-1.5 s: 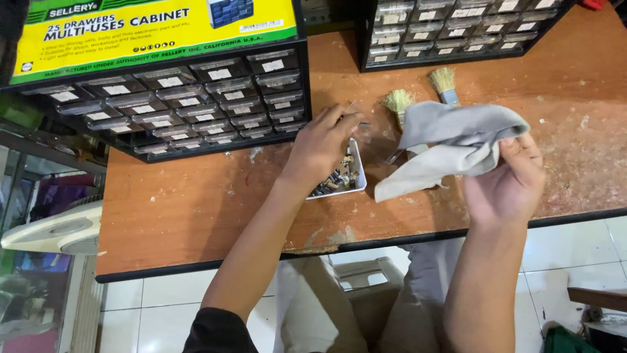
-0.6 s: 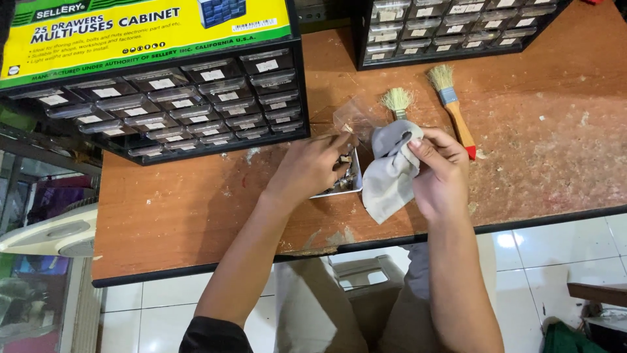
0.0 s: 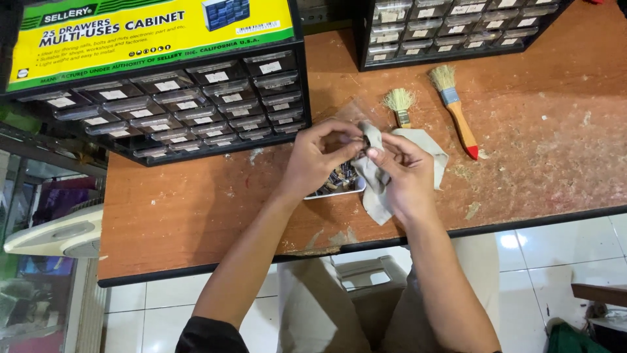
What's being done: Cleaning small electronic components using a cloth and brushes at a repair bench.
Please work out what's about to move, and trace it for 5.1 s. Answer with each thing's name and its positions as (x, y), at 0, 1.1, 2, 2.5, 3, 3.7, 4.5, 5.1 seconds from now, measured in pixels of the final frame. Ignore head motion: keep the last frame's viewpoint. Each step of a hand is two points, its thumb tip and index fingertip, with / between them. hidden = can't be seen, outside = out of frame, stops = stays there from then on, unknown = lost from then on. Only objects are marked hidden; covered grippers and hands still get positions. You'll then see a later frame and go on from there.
left hand: (365, 150)/(364, 133) (364, 150)/(367, 142) (360, 150)/(365, 143) (354, 153)/(350, 137) (358, 147)/(355, 136) (360, 153)/(354, 139) (360, 149)/(352, 134) (358, 145)/(358, 131)
right hand: (361, 153)/(371, 134) (378, 148)/(380, 139) (371, 150)/(375, 142) (363, 165)/(368, 151) (365, 155)/(367, 145) (364, 156)/(366, 147) (378, 144)/(381, 138) (358, 151)/(366, 142)

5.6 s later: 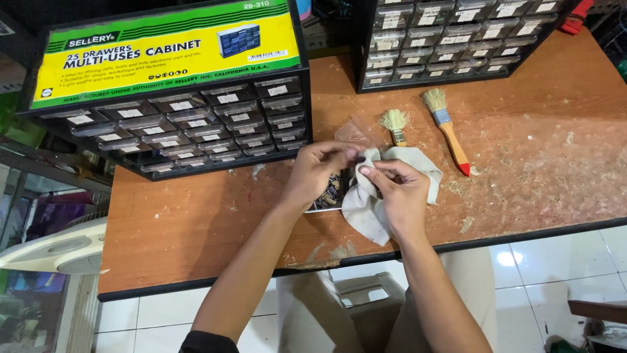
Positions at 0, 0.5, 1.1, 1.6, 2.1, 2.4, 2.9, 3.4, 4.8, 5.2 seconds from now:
light grey cloth: (374, 193) (378, 194) (413, 168) (387, 184) (383, 182) (384, 184) (385, 186) (386, 185) (383, 187) (381, 186)
small dark electronic component: (359, 159) (367, 164) (366, 145) hidden hidden hidden hidden hidden hidden hidden
small dark electronic component: hidden hidden hidden (343, 181) (373, 158) (372, 158) (373, 163) (366, 162) stops
left hand: (357, 152)/(361, 144) (364, 172)/(364, 156) (351, 151)/(364, 151) (355, 192)/(334, 176) (368, 172)/(370, 155) (369, 166)/(371, 154) (367, 171)/(368, 151) (359, 168)/(358, 152) (364, 167)/(361, 151) (368, 163)/(364, 139)
right hand: (360, 165)/(367, 161) (367, 162)/(370, 156) (458, 146)/(453, 144) (394, 154)/(395, 154) (375, 163)/(379, 151) (372, 163)/(380, 153) (378, 156)/(383, 150) (373, 160)/(376, 154) (379, 162)/(377, 156) (363, 168)/(364, 159)

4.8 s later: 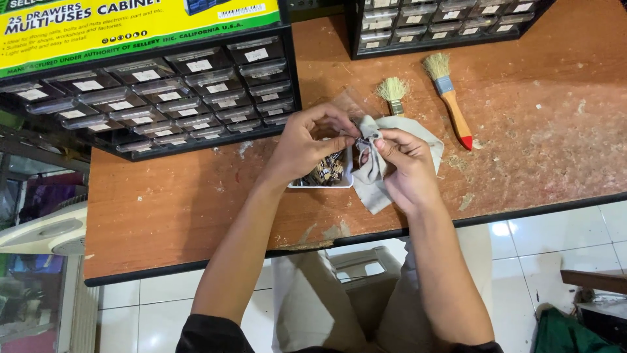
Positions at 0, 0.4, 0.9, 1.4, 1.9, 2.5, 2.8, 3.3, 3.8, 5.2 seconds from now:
light grey cloth: (378, 165) (375, 164) (378, 163) (379, 162) (376, 164) (452, 134) (412, 148) (380, 159) (393, 155) (376, 154)
small dark electronic component: (361, 140) (361, 139) (365, 136) (368, 138) (365, 141) (354, 123) (351, 123) hidden hidden hidden
small metal and tan potentiometer: hidden hidden hidden hidden hidden hidden hidden (334, 166) (350, 129) (388, 108)
left hand: (357, 143)/(354, 126) (361, 139)/(358, 112) (362, 143)/(366, 127) (366, 145)/(366, 125) (364, 153)/(370, 136) (358, 128)/(364, 114) (324, 165)/(327, 152) (333, 180)/(329, 166) (337, 138)/(340, 121) (366, 138)/(367, 111)
right hand: (373, 138)/(371, 131) (356, 145)/(357, 135) (365, 135)/(368, 133) (370, 139)/(371, 130) (363, 139)/(368, 128) (507, 112)/(501, 124) (449, 120)/(447, 118) (386, 133)/(389, 130) (421, 122)/(423, 121) (385, 122)/(382, 113)

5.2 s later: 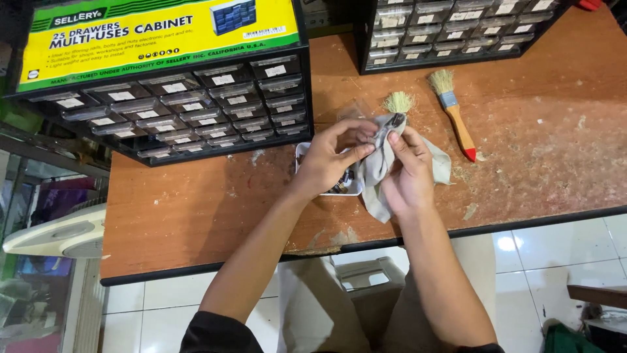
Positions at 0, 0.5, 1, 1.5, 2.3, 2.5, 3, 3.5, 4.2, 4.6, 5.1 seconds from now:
light grey cloth: (384, 165) (390, 157) (378, 170) (383, 174) (382, 173) (380, 175) (370, 195) (372, 195) (370, 185) stops
small metal and tan potentiometer: (396, 121) (412, 114) (370, 124) (368, 129) (354, 147) (349, 140) (343, 149) (345, 146) (350, 137) (349, 138) (351, 144)
left hand: (374, 149)/(376, 123) (353, 127)/(363, 114) (367, 135)/(364, 127) (370, 142)/(368, 125) (350, 152)/(354, 146) (348, 152)/(348, 136) (342, 163)/(341, 151) (346, 161)/(343, 149) (348, 152)/(349, 139) (341, 151)/(340, 139) (346, 154)/(347, 145)
right hand: (393, 134)/(390, 126) (407, 129)/(405, 121) (371, 137)/(373, 126) (362, 147)/(364, 141) (357, 154)/(360, 143) (353, 149)/(356, 135) (343, 161)/(346, 146) (358, 164)/(354, 140) (359, 149)/(360, 132) (363, 145)/(364, 134) (367, 150)/(369, 138)

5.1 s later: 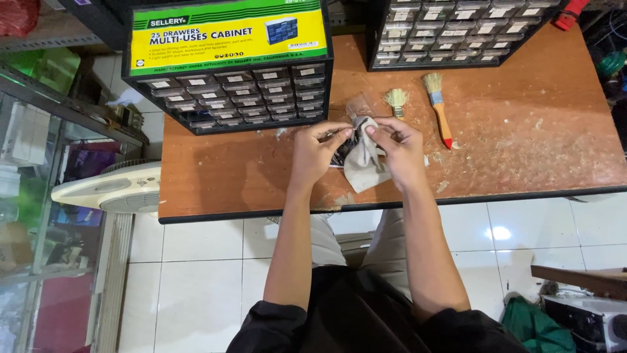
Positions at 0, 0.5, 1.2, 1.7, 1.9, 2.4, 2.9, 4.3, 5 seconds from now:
left hand: (351, 130)/(353, 124) (355, 132)/(356, 124) (354, 130)/(355, 123) (351, 124)/(351, 121) (347, 127)/(350, 115) (345, 130)/(345, 120) (341, 129)/(340, 120) (346, 128)/(343, 126) (347, 127)/(348, 122)
right hand: (367, 129)/(369, 120) (362, 130)/(365, 122) (364, 129)/(365, 120) (357, 127)/(359, 120) (353, 130)/(357, 121) (356, 132)/(358, 124) (352, 136)/(354, 128) stops

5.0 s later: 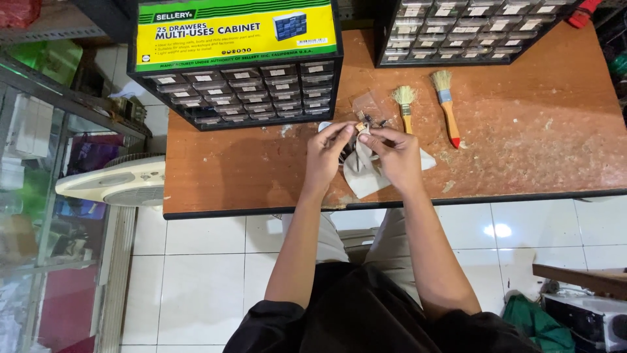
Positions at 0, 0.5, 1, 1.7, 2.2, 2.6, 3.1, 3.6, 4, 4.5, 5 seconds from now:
light grey cloth: (365, 165) (369, 163) (368, 163) (368, 164) (367, 164) (369, 170) (368, 172) (370, 178) (375, 170) (384, 161) (449, 142)
small metal and tan potentiometer: (361, 127) (368, 122) (358, 121) (348, 126) (361, 131) (360, 141) (361, 135) (363, 139) (367, 136) (368, 131) (379, 119)
left hand: (355, 126)/(356, 121) (362, 131)/(362, 121) (355, 134)/(356, 124) (350, 132)/(355, 131) (364, 136)/(359, 129) (360, 141)/(359, 140) (363, 152)/(359, 141) (357, 154)/(354, 144) (357, 151)/(358, 140) (364, 136)/(363, 131) (374, 124)/(380, 112)
right hand: (358, 135)/(360, 131) (367, 130)/(367, 126) (359, 132)/(369, 125) (360, 141)/(361, 136) (363, 137)/(364, 130) (361, 142)/(362, 136) (357, 146)/(358, 138) (363, 149)/(366, 142) (371, 134)/(371, 131) (387, 139)/(389, 132) (497, 126)/(498, 124)

